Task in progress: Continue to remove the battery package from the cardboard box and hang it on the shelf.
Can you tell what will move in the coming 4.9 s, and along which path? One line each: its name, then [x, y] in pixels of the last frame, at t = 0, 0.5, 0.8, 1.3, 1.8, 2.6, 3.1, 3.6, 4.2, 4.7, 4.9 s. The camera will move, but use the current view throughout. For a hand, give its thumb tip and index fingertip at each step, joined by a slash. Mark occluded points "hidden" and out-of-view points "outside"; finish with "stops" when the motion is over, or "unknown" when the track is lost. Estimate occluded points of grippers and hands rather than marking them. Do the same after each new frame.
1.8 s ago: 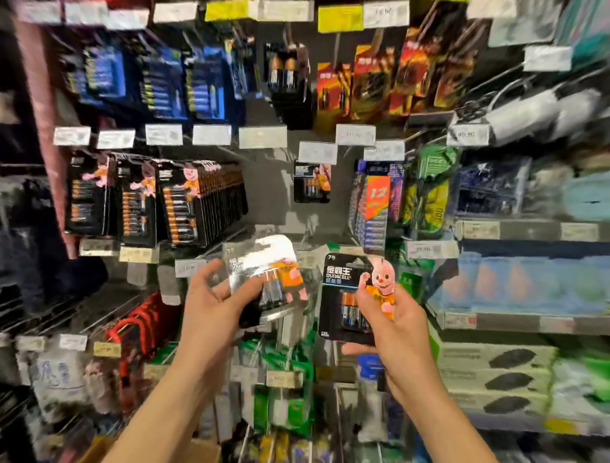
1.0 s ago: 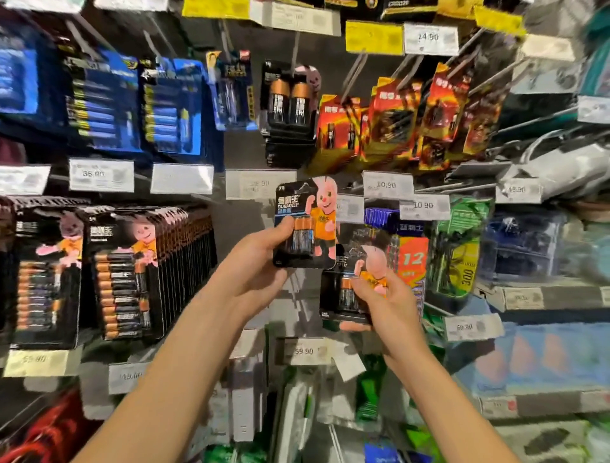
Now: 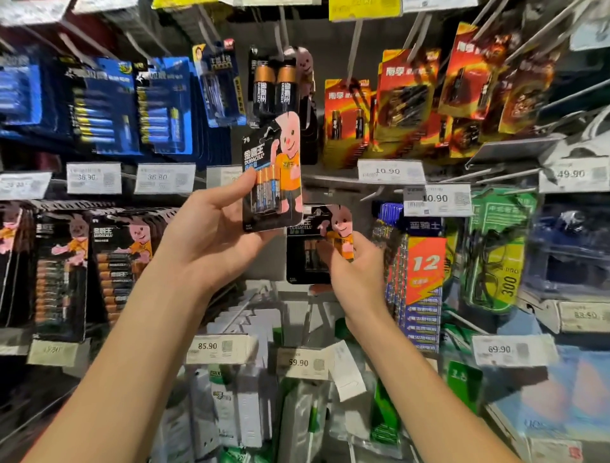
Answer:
black Duracell battery pack with pink bunny: [320, 244] [319, 237] [322, 238] [322, 225] hidden hidden hidden hidden hidden hidden hidden
black Duracell battery pack with pink bunny: [273, 174] [276, 175] [280, 199] [315, 280] [338, 270] [318, 243] [319, 239] [320, 238] [297, 252] hidden hidden
white hinged 22.90 price tag: [332, 182] [330, 182] [335, 197] [330, 198] [338, 183] [335, 186] [332, 191] [330, 198] [330, 198] hidden hidden
left hand: [263, 181]/[282, 179] [264, 178]/[281, 178] [266, 203]/[282, 200] [304, 279]/[318, 276] [294, 200]/[297, 182] [291, 208]/[299, 187] [297, 214]/[301, 193] [301, 238]/[300, 208] [247, 439]/[250, 377] outside outside
right hand: [325, 245]/[320, 246] [322, 241]/[324, 243] [327, 260]/[330, 256] [317, 295]/[312, 279] [341, 282]/[337, 268] [320, 252]/[315, 242] [323, 253]/[321, 244] [322, 251]/[324, 248] [308, 397]/[311, 357] outside outside

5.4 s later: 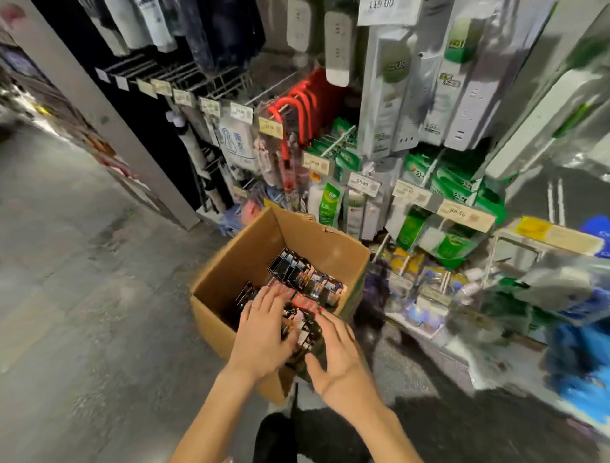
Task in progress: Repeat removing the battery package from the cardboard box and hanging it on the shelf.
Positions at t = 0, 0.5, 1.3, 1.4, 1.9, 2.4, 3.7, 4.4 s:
black Duracell battery pack with pink bunny: hidden hidden hidden hidden [298, 244] [310, 284] hidden hidden
black Duracell battery pack with pink bunny: hidden hidden hidden hidden [292, 250] [287, 273] hidden hidden
left hand: [300, 322]/[289, 286] [288, 277]/[284, 266] [308, 276]/[302, 266] [309, 282]/[305, 266] [296, 259]/[294, 253] [303, 304]/[307, 287] unknown
right hand: [305, 348]/[316, 306] [279, 296]/[290, 275] [293, 297]/[301, 282] [292, 299]/[301, 284] [294, 280]/[300, 265] [322, 284]/[321, 283] unknown

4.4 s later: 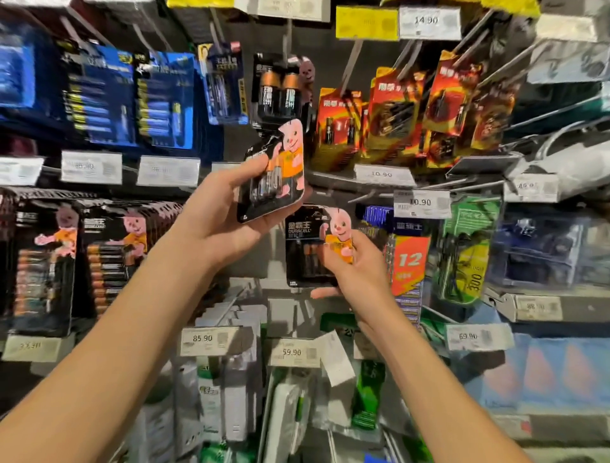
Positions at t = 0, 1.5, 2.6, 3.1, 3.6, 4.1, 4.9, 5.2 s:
black Duracell battery pack with pink bunny: [320, 245] [312, 236] [303, 233] hidden hidden hidden hidden hidden
black Duracell battery pack with pink bunny: [272, 173] [279, 188] [337, 258] [318, 243] [314, 238] [311, 234] stops
white hinged 22.90 price tag: [331, 182] [333, 190] [332, 191] [331, 191] [329, 200] stops
left hand: [270, 167]/[281, 171] [278, 184]/[288, 185] [296, 199]/[306, 193] [291, 201]/[304, 189] [291, 221]/[300, 207] [298, 252]/[298, 231] [276, 389]/[282, 330] outside
right hand: [325, 249]/[324, 243] [317, 238]/[321, 239] [336, 276]/[341, 265] [316, 260]/[320, 248] [312, 249]/[315, 253] [314, 250]/[325, 237] [311, 377]/[320, 341] outside

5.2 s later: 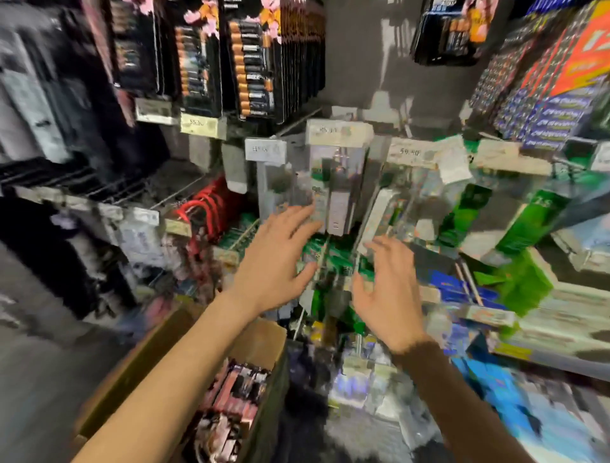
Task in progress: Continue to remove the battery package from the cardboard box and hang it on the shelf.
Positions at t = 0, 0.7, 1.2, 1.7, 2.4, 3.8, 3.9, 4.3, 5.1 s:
black Duracell battery pack with pink bunny: hidden hidden hidden hidden hidden outside outside [607, 417] [509, 105]
black Duracell battery pack with pink bunny: hidden hidden hidden hidden hidden [299, 434] [332, 432] [398, 316] [426, 62]
left hand: [316, 263]/[318, 224] [198, 457]/[194, 408] [181, 397]/[186, 370] [208, 381]/[200, 358] [215, 366]/[210, 367] [303, 441]/[308, 430] [338, 444]/[343, 435] [409, 327]/[411, 314] [434, 61]/[435, 72]
right hand: [357, 276]/[367, 249] outside/[225, 423] [190, 420]/[208, 398] [198, 408]/[213, 387] [208, 399]/[219, 384] outside/[433, 452] outside [565, 418]/[591, 412] [503, 121]/[525, 109]

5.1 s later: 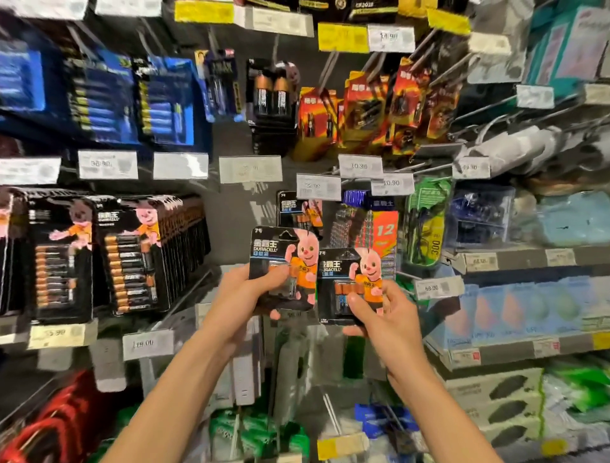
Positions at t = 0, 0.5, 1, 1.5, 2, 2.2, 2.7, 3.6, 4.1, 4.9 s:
black Duracell battery pack with pink bunny: [350, 285] [334, 240] [315, 219] [305, 218] [311, 215] [309, 220] [305, 201] hidden hidden hidden
black Duracell battery pack with pink bunny: [284, 268] [298, 192] [281, 172] [285, 181] [288, 193] [278, 214] [304, 242] [317, 216] [312, 221] [302, 217]
white hinged 22.90 price tag: [318, 187] [318, 187] [317, 172] [323, 173] [326, 183] [321, 188] [321, 188] [324, 174] [319, 189] [319, 189]
left hand: [289, 270]/[293, 272] [300, 190]/[320, 194] [287, 167]/[291, 170] [284, 179]/[303, 179] [287, 192]/[306, 192] [278, 211]/[291, 215] [303, 242]/[308, 240] [301, 207]/[306, 177] [307, 219]/[312, 183] [308, 244]/[297, 207]
right hand: [350, 296]/[361, 282] [336, 251]/[339, 245] [315, 226]/[322, 226] [306, 223]/[309, 226] [310, 223]/[311, 224] [303, 239]/[309, 237] [305, 258]/[303, 245] [320, 228]/[318, 223] [311, 226]/[309, 226] [309, 234]/[308, 232]

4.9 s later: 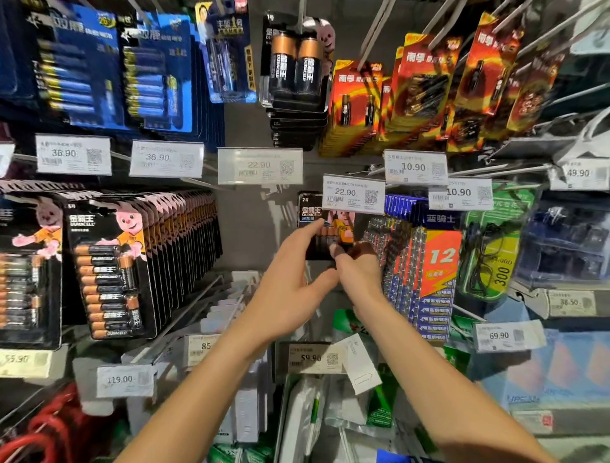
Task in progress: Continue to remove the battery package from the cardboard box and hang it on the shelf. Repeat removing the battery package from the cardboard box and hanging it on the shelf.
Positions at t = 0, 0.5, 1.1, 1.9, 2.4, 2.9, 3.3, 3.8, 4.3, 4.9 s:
left hand: [334, 268]/[322, 216] [296, 361]/[289, 302] outside outside outside outside outside outside outside outside
right hand: [335, 249]/[334, 247] [355, 341]/[370, 307] outside outside outside outside outside outside outside outside

